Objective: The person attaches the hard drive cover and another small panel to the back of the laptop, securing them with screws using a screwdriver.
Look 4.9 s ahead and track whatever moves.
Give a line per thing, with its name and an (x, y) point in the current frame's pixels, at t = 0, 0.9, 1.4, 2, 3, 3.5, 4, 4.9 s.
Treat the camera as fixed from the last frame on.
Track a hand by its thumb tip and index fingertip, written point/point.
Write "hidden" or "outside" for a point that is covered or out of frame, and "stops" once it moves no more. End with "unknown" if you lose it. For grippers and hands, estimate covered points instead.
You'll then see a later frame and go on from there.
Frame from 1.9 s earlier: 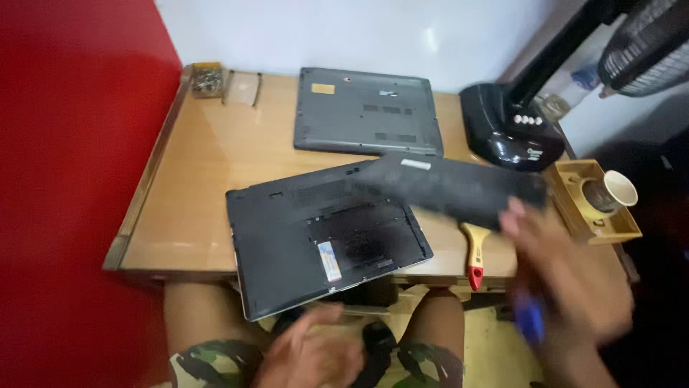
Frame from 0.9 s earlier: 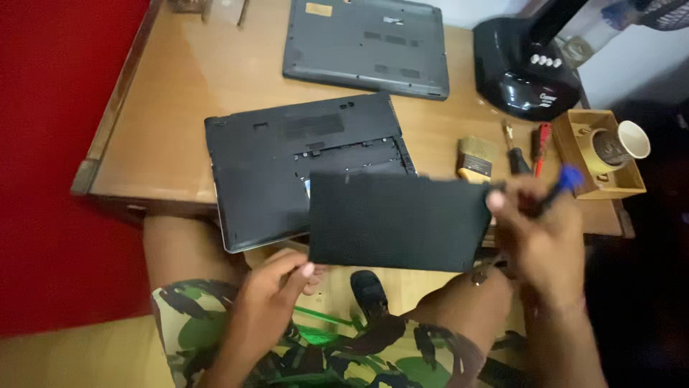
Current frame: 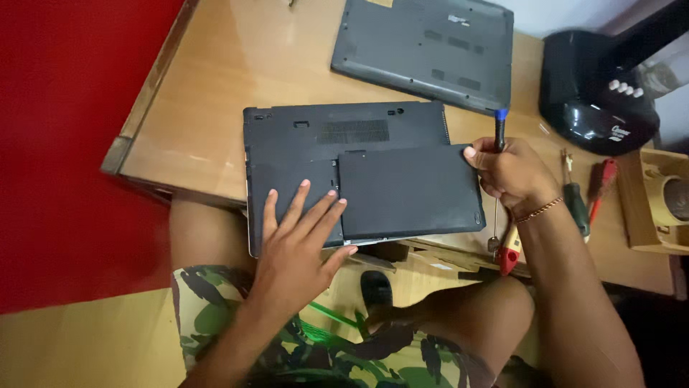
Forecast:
flat black laptop battery: (410, 193) (402, 198) (407, 198) (402, 202) (398, 203) (388, 205) (382, 203) (393, 205)
blue-capped screwdriver: (498, 156) (487, 159) (488, 160) (482, 161) (481, 164) (469, 160) (458, 159) (474, 167)
left hand: (354, 248)/(344, 203) (352, 245)/(340, 211) (338, 244)/(341, 211) (349, 255)/(340, 210) (352, 246)/(340, 212) (360, 256)/(341, 209) stops
right hand: (466, 151)/(478, 161) (456, 162)/(468, 165) (459, 161)/(470, 166) (451, 160)/(460, 167) (447, 164)/(460, 177) (442, 167)/(469, 186) (439, 169)/(454, 167) (445, 183)/(461, 190)

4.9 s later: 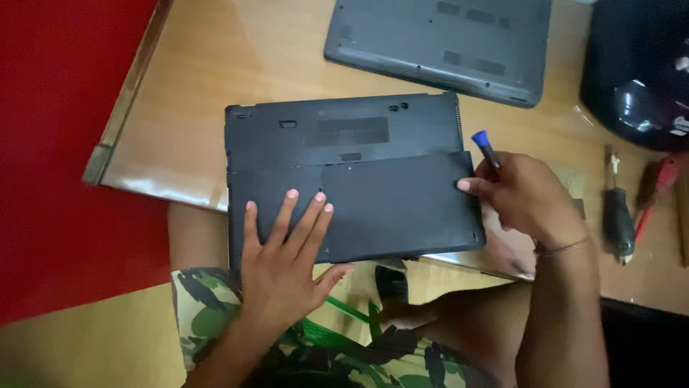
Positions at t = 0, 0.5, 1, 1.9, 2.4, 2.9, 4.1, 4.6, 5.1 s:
flat black laptop battery: (399, 207) (404, 207) (406, 209) (401, 205) (399, 203) (397, 202) (401, 203) (414, 213) (451, 245)
blue-capped screwdriver: (495, 165) (499, 182) (502, 180) (499, 172) (492, 169) (485, 165) (498, 164) (529, 182) (586, 168)
left hand: (352, 264)/(330, 206) (350, 263)/(332, 212) (349, 265)/(336, 215) (355, 259)/(342, 214) (358, 254)/(344, 211) (358, 256)/(346, 210) (375, 265)/(351, 204) (370, 261)/(353, 206) (339, 227)/(348, 195)
right hand: (460, 183)/(478, 192) (468, 194)/(482, 196) (472, 190)/(482, 192) (464, 190)/(481, 195) (462, 188)/(487, 196) (467, 189)/(464, 142) (465, 175)/(479, 175) (487, 184)/(508, 191) (524, 184)/(519, 175)

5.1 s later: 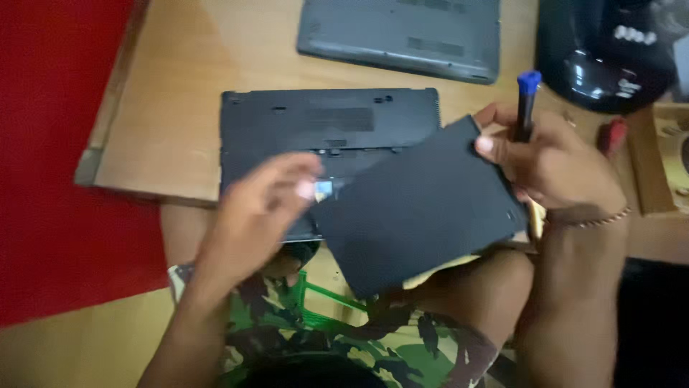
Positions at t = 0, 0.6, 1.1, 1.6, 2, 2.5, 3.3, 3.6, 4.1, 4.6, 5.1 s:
flat black laptop battery: (418, 208) (402, 250) (502, 222) (415, 206) (401, 196) (395, 193) (383, 189) (381, 189) (380, 188) (382, 190) (410, 196)
blue-capped screwdriver: (523, 124) (578, 253) (629, 246) (507, 164) (476, 150) (487, 152) (474, 150) (472, 147) (470, 154) (479, 153) (538, 160)
left hand: (311, 194)/(319, 170) (378, 289)/(380, 241) (321, 296)/(338, 258) (322, 265)/(315, 197) (326, 241)/(318, 209) (316, 230)/(317, 214) (325, 233)/(319, 216) (320, 231)/(320, 216) (321, 235)/(321, 218) (325, 239)/(323, 218) (308, 222)/(315, 213)
right hand: (474, 144)/(470, 138) (527, 257)/(502, 231) (577, 249)/(572, 224) (477, 184)/(462, 176) (450, 165)/(436, 155) (450, 166)/(458, 153) (437, 157)/(446, 148) (435, 157)/(444, 146) (436, 159)/(445, 148) (443, 158)/(452, 157) (493, 154)/(479, 162)

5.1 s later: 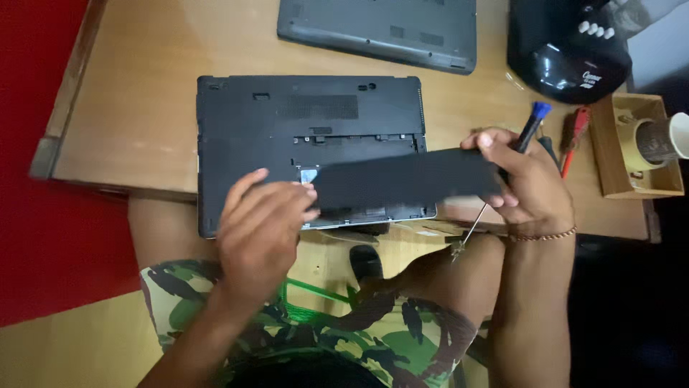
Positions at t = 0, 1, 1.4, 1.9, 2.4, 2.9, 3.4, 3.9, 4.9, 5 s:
flat black laptop battery: (404, 181) (427, 246) (432, 243) (380, 165) (375, 166) (376, 168) (370, 171) (366, 172) stops
blue-capped screwdriver: (520, 145) (539, 198) (576, 220) (498, 163) (471, 154) (472, 156) (466, 157) (453, 159) (444, 166) (440, 165)
left hand: (306, 208)/(312, 200) (323, 213)/(335, 226) (329, 222)/(343, 225) (304, 184)/(304, 180) (313, 199)/(306, 159) (320, 216)/(325, 173) (321, 217)/(314, 205) (318, 214)/(313, 207) (308, 221)/(310, 211) (309, 220)/(310, 210)
right hand: (479, 140)/(465, 149) (492, 218)/(485, 183) (501, 195)/(501, 197) (452, 155)/(455, 158) (436, 155)/(437, 152) (433, 156)/(438, 158) (428, 156)/(434, 164) (421, 161)/(431, 160) stops

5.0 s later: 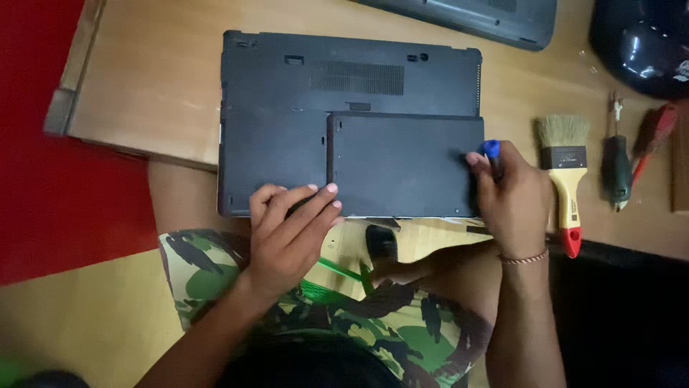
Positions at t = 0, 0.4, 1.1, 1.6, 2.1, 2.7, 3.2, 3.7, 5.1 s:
flat black laptop battery: (406, 165) (405, 167) (416, 174) (413, 178) (415, 175) (491, 192) (409, 262) (464, 220) (412, 173)
blue-capped screwdriver: (494, 163) (490, 164) (511, 178) (500, 171) (533, 171) outside (646, 205) (616, 262) (512, 137)
left hand: (342, 217)/(344, 207) (340, 214)/(340, 206) (348, 229)/(350, 204) (348, 227)/(350, 209) (349, 227)/(351, 211) (380, 324)/(365, 180) (379, 265)/(390, 233) (429, 317)/(438, 265) (349, 222)/(341, 178)
right hand: (473, 157)/(486, 159) (470, 160)/(487, 161) (481, 177)/(491, 172) (481, 182)/(492, 181) (486, 174)/(497, 172) (609, 174)/(614, 159) (578, 182)/(549, 184) (549, 244)/(561, 206) (471, 140)/(480, 113)

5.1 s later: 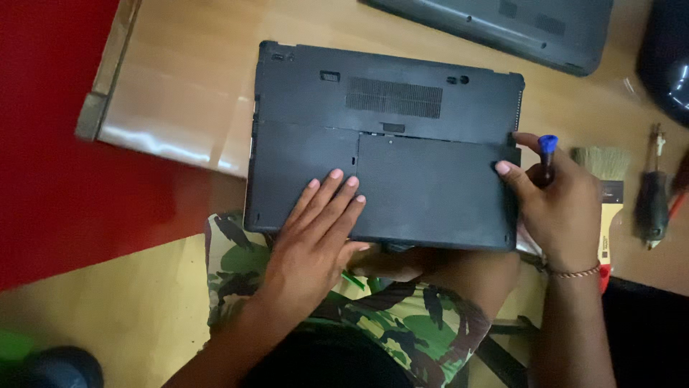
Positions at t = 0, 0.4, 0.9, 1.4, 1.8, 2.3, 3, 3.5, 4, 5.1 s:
flat black laptop battery: (436, 193) (436, 191) (429, 191) (422, 199) (420, 199) (422, 199) (426, 196) stops
blue-capped screwdriver: (547, 167) (537, 170) (521, 167) (552, 194) (535, 194) (529, 192) (547, 209) (565, 218) (559, 216) (530, 206)
left hand: (370, 245)/(365, 200) (364, 240)/(366, 201) (364, 238)/(368, 197) (362, 247)/(367, 211) (357, 249)/(369, 219) (366, 261)/(367, 218) (375, 254)/(357, 197) (375, 263)/(361, 203) (373, 257)/(367, 214) (378, 249)/(371, 213)
right hand: (502, 167)/(514, 138) (499, 166)/(517, 140) (512, 162)/(520, 147) (510, 191)/(515, 186) (507, 195)/(512, 191) (502, 197)/(516, 200) (502, 204)/(514, 192) (513, 205)/(523, 199) (510, 206)/(520, 204) (500, 202)/(521, 224)

